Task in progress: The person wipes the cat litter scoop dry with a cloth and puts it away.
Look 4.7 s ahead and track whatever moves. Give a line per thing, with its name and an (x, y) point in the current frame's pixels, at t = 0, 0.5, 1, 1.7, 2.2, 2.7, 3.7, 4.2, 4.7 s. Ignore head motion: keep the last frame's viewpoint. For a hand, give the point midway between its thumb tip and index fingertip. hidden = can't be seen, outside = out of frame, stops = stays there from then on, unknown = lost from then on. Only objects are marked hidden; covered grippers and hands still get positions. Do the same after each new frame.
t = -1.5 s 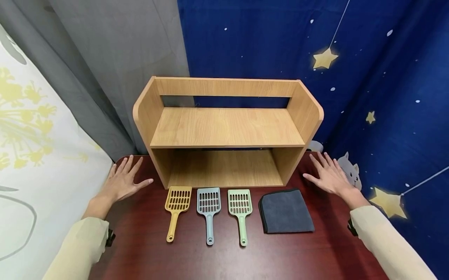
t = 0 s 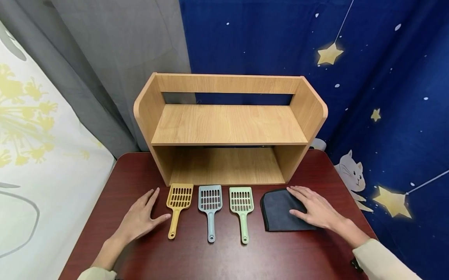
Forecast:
yellow litter scoop: (179, 201) (179, 201) (180, 202) (181, 200) (180, 200) (185, 197) (213, 186) (232, 192) (239, 194)
dark gray cloth: (286, 212) (286, 212) (287, 213) (288, 215) (292, 212) (296, 209) (275, 185) (261, 177) (240, 173)
left hand: (159, 203) (167, 208) (172, 210) (170, 212) (165, 211) (170, 208) (195, 192) (213, 194) (219, 194)
right hand: (286, 201) (267, 201) (264, 198) (263, 198) (275, 194) (283, 187) (281, 176) (264, 171) (246, 171)

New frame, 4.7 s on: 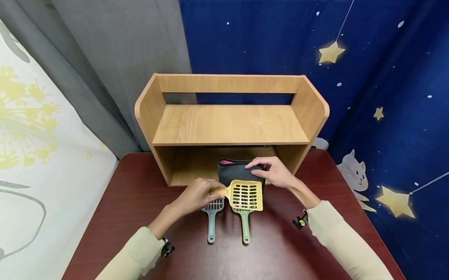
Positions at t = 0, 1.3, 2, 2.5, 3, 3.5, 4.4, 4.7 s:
yellow litter scoop: (241, 194) (227, 189) (226, 185) (231, 183) (226, 184) (234, 183) (239, 172) (237, 174)
dark gray cloth: (241, 173) (261, 176) (247, 180) (251, 184) (248, 180) (261, 181) (239, 196) (239, 196)
left hand: (220, 194) (209, 190) (220, 185) (218, 184) (222, 184) (216, 185) (220, 179) (218, 179)
right hand: (247, 171) (263, 165) (228, 176) (237, 175) (228, 176) (256, 169) (250, 170) (251, 170)

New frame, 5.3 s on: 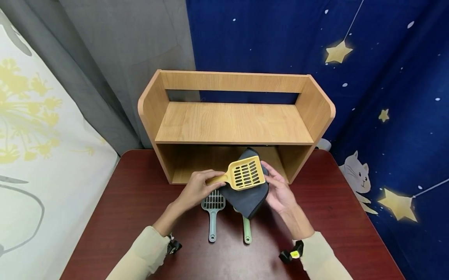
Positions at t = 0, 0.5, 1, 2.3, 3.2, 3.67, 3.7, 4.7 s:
yellow litter scoop: (241, 175) (239, 176) (230, 179) (236, 170) (236, 168) (233, 172) (233, 172) (201, 123)
dark gray cloth: (248, 195) (246, 196) (265, 180) (238, 195) (237, 196) (250, 191) (250, 191) (253, 201)
left hand: (221, 180) (219, 181) (211, 182) (220, 178) (219, 178) (216, 181) (215, 181) (184, 132)
right hand: (258, 169) (257, 170) (273, 167) (236, 190) (233, 189) (251, 181) (252, 181) (256, 189)

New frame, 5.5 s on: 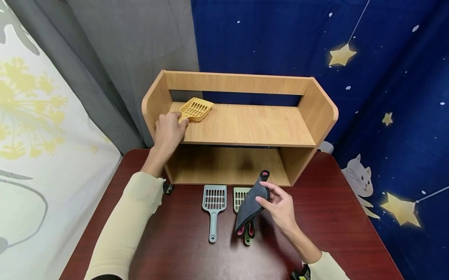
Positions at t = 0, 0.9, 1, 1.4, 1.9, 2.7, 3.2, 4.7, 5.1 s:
dark gray cloth: (253, 202) (251, 201) (252, 200) (254, 198) (262, 193) (273, 187) (274, 189) stops
left hand: (180, 117) (188, 120) (189, 121) (187, 120) (199, 136) (209, 191) (206, 202) (202, 214) (198, 209)
right hand: (253, 192) (252, 190) (252, 189) (254, 186) (262, 182) (274, 177) (274, 179) stops

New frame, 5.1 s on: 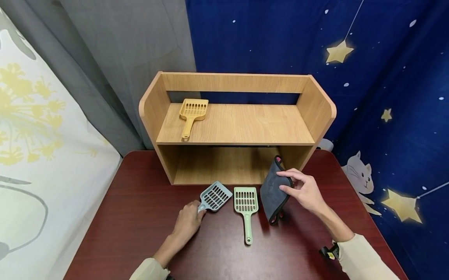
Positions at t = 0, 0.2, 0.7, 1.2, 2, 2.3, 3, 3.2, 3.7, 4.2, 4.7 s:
light blue litter scoop: (213, 199) (212, 196) (226, 189) (238, 189) (249, 198) (250, 198) (249, 197) (252, 198) (241, 194) (235, 188) (236, 183)
dark gray cloth: (274, 191) (275, 191) (274, 189) (273, 182) (256, 175) (246, 174) (251, 174) (245, 173) (263, 177) (267, 185) (263, 189)
left hand: (199, 209) (198, 206) (209, 196) (220, 192) (231, 198) (232, 198) (231, 196) (234, 198) (222, 195) (216, 191) (218, 189)
right hand: (275, 181) (275, 181) (275, 176) (272, 171) (257, 175) (250, 175) (252, 174) (248, 174) (262, 174) stops

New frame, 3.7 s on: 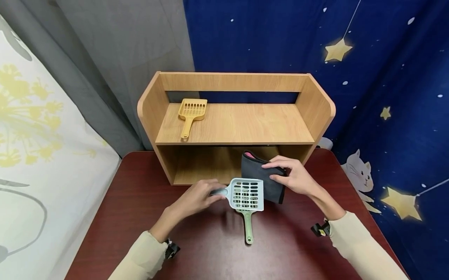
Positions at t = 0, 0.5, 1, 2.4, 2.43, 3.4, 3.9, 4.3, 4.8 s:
light blue litter scoop: (241, 194) (235, 188) (236, 183) (242, 179) (242, 179) (236, 184) (236, 187) (229, 190) (236, 185)
dark gray cloth: (263, 177) (267, 184) (263, 188) (238, 205) (239, 205) (270, 184) (258, 186) (251, 188) (259, 186)
right hand: (262, 174) (264, 174) (262, 173) (249, 181) (250, 181) (271, 171) (246, 178) (231, 180) (249, 173)

